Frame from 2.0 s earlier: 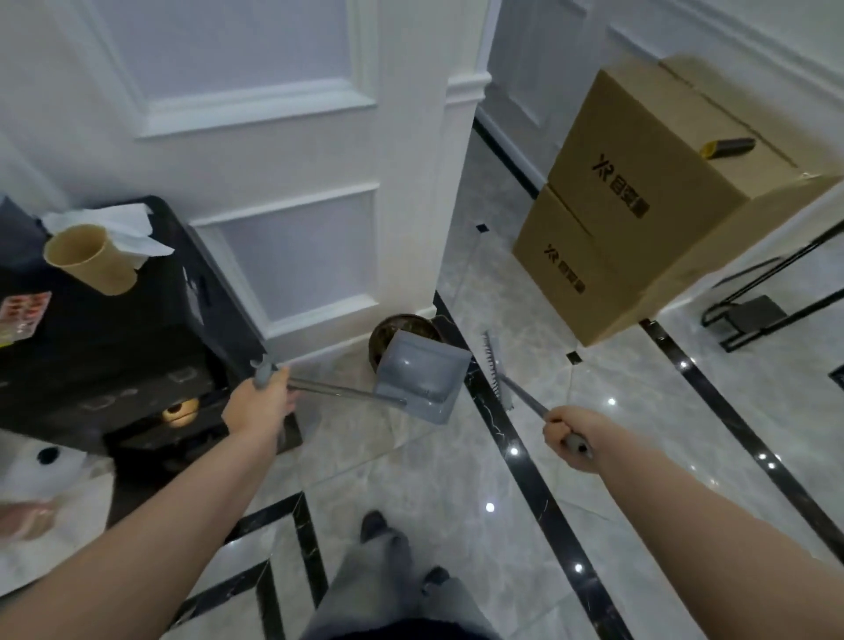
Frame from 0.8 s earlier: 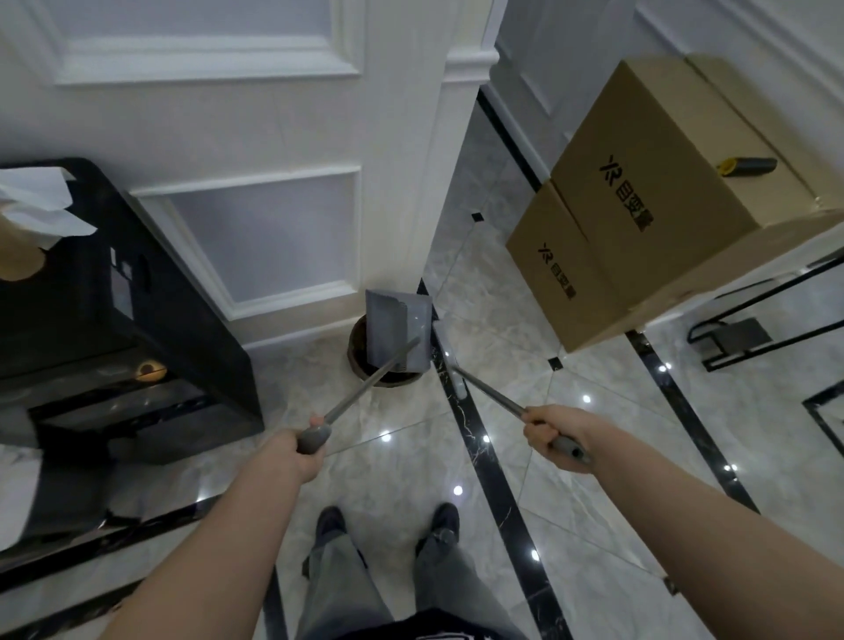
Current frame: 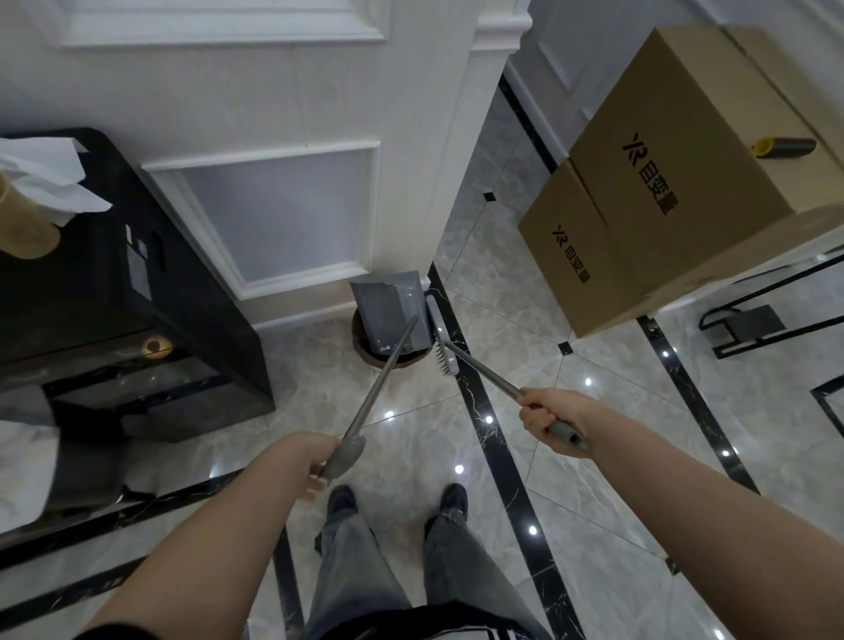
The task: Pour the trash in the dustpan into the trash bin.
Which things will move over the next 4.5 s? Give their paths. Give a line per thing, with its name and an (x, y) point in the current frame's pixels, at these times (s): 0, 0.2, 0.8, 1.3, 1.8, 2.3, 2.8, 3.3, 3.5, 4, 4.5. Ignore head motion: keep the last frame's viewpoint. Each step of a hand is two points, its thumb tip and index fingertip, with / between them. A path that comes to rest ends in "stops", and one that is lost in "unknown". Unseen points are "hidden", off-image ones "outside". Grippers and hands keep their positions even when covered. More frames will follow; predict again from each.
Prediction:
gray long-handled dustpan: (392, 314) (390, 311) (396, 284) (400, 293) (387, 281) (401, 299) (404, 305) (393, 311) (394, 313) (393, 314) (414, 303)
gray broom: (483, 371) (483, 373) (483, 376) (478, 396) (485, 395) (492, 392) (496, 390) (487, 377) (483, 369) (484, 358) (526, 326)
left hand: (350, 454)/(343, 472) (360, 445)/(361, 455) (383, 432)/(376, 443) (383, 456)/(377, 465) (367, 443)/(362, 455) (370, 448)/(369, 461) (367, 442)/(364, 448) (329, 412)/(346, 430) (311, 401)/(313, 417) (309, 390)/(320, 397) (343, 341)/(335, 345)
right hand: (520, 401)/(517, 394) (519, 405)/(512, 395) (507, 426)/(500, 407) (505, 440)/(499, 426) (507, 439)/(502, 422) (513, 432)/(512, 420) (516, 432)/(512, 420) (508, 415)/(506, 407) (503, 403)/(503, 398) (507, 393)/(507, 388) (562, 354)/(557, 349)

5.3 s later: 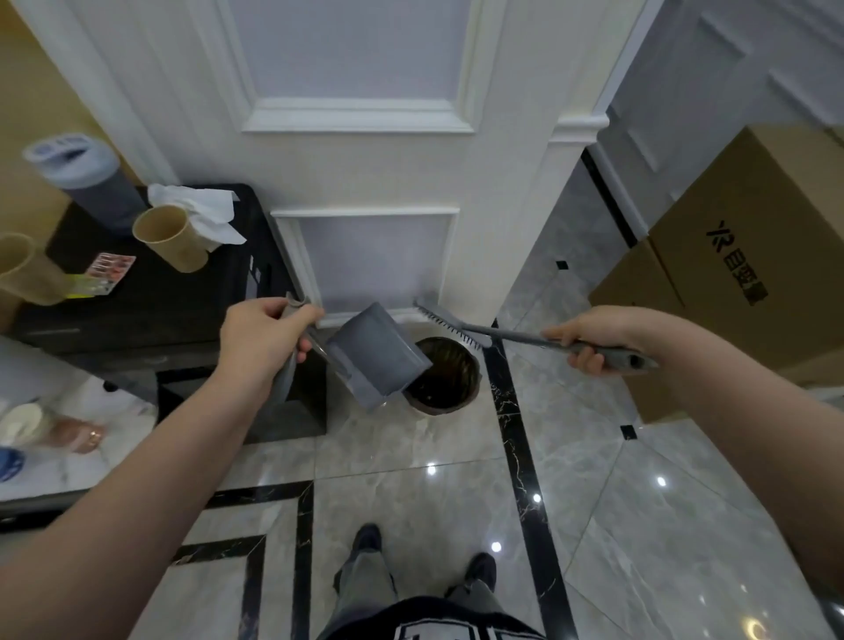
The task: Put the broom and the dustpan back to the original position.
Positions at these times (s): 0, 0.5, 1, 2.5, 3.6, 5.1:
gray long-handled dustpan: (374, 355) (343, 356) (334, 389) (353, 444) (328, 424) (342, 342)
gray broom: (514, 337) (413, 335) (335, 342) (332, 379) (351, 345) (345, 313)
left hand: (318, 308)/(316, 318) (306, 325)/(307, 322) (319, 347)/(325, 348) (332, 352)/(334, 336) (320, 302)/(340, 272) (321, 372)/(322, 356)
right hand: (559, 344)/(539, 344) (446, 314)/(430, 330) (344, 279)/(331, 310) (356, 325)/(333, 307) (336, 314)/(347, 309) (335, 302)/(339, 298)

